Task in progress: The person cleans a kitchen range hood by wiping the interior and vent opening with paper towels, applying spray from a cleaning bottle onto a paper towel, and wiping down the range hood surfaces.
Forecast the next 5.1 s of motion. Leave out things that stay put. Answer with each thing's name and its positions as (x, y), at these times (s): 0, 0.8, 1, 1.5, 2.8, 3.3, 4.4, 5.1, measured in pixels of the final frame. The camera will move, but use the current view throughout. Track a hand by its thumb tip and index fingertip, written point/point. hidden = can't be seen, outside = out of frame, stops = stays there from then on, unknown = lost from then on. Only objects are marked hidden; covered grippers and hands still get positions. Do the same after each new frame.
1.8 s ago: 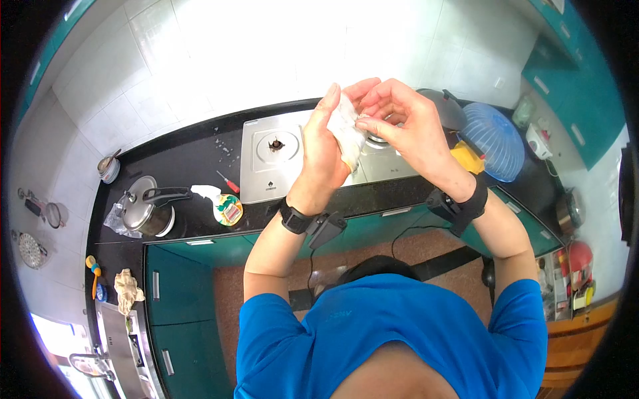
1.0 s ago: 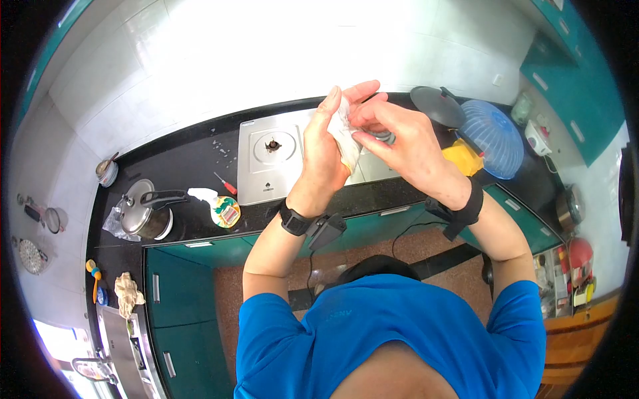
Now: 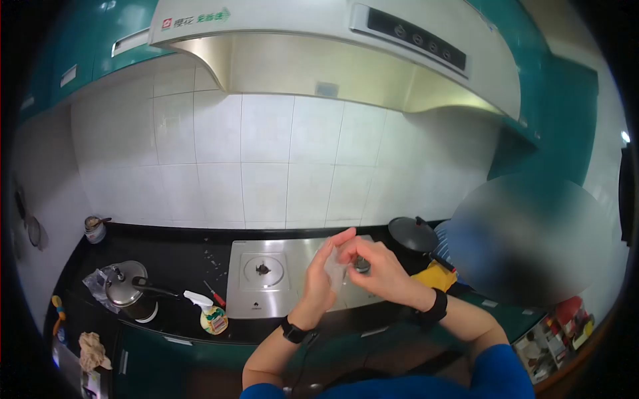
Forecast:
white paper towel: hidden hidden hidden (387, 280) (387, 280) (385, 279) (374, 272) (196, 336)
left hand: (327, 239)/(351, 232) (319, 238)/(336, 231) (324, 237)/(343, 231) (328, 239)/(348, 234) unknown

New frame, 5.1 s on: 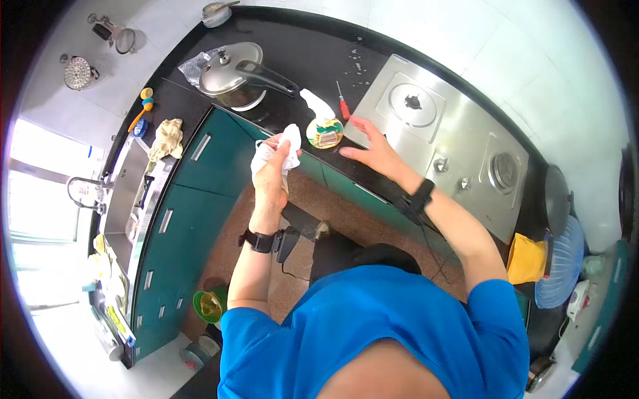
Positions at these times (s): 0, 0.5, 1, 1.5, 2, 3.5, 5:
white paper towel: (290, 145) (290, 118) (348, 107) (371, 116) (342, 118) (584, 70) hidden
yellow spray bottle with white trigger: (323, 125) (319, 127) (368, 151) (388, 162) (374, 153) (316, 117) (316, 117)
left hand: (288, 141)/(288, 134) (268, 105)/(275, 97) (333, 95)/(336, 92) (361, 103)/(361, 99) (330, 108)/(332, 103) unknown
right hand: (347, 151)/(354, 119) (306, 109)/(309, 98) (354, 118)/(353, 112) (380, 129)/(378, 129) (364, 121)/(363, 120) unknown

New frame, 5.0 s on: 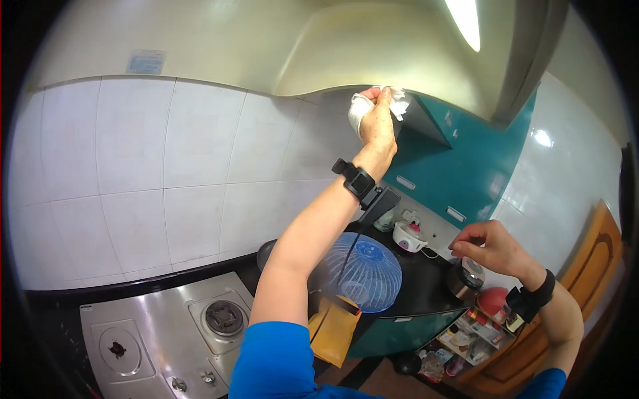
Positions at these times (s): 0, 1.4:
white paper towel: (397, 103) (231, 93)
left hand: (379, 88)/(369, 90) (215, 85)/(211, 86)
right hand: (459, 248)/(458, 250) (417, 245)/(417, 251)

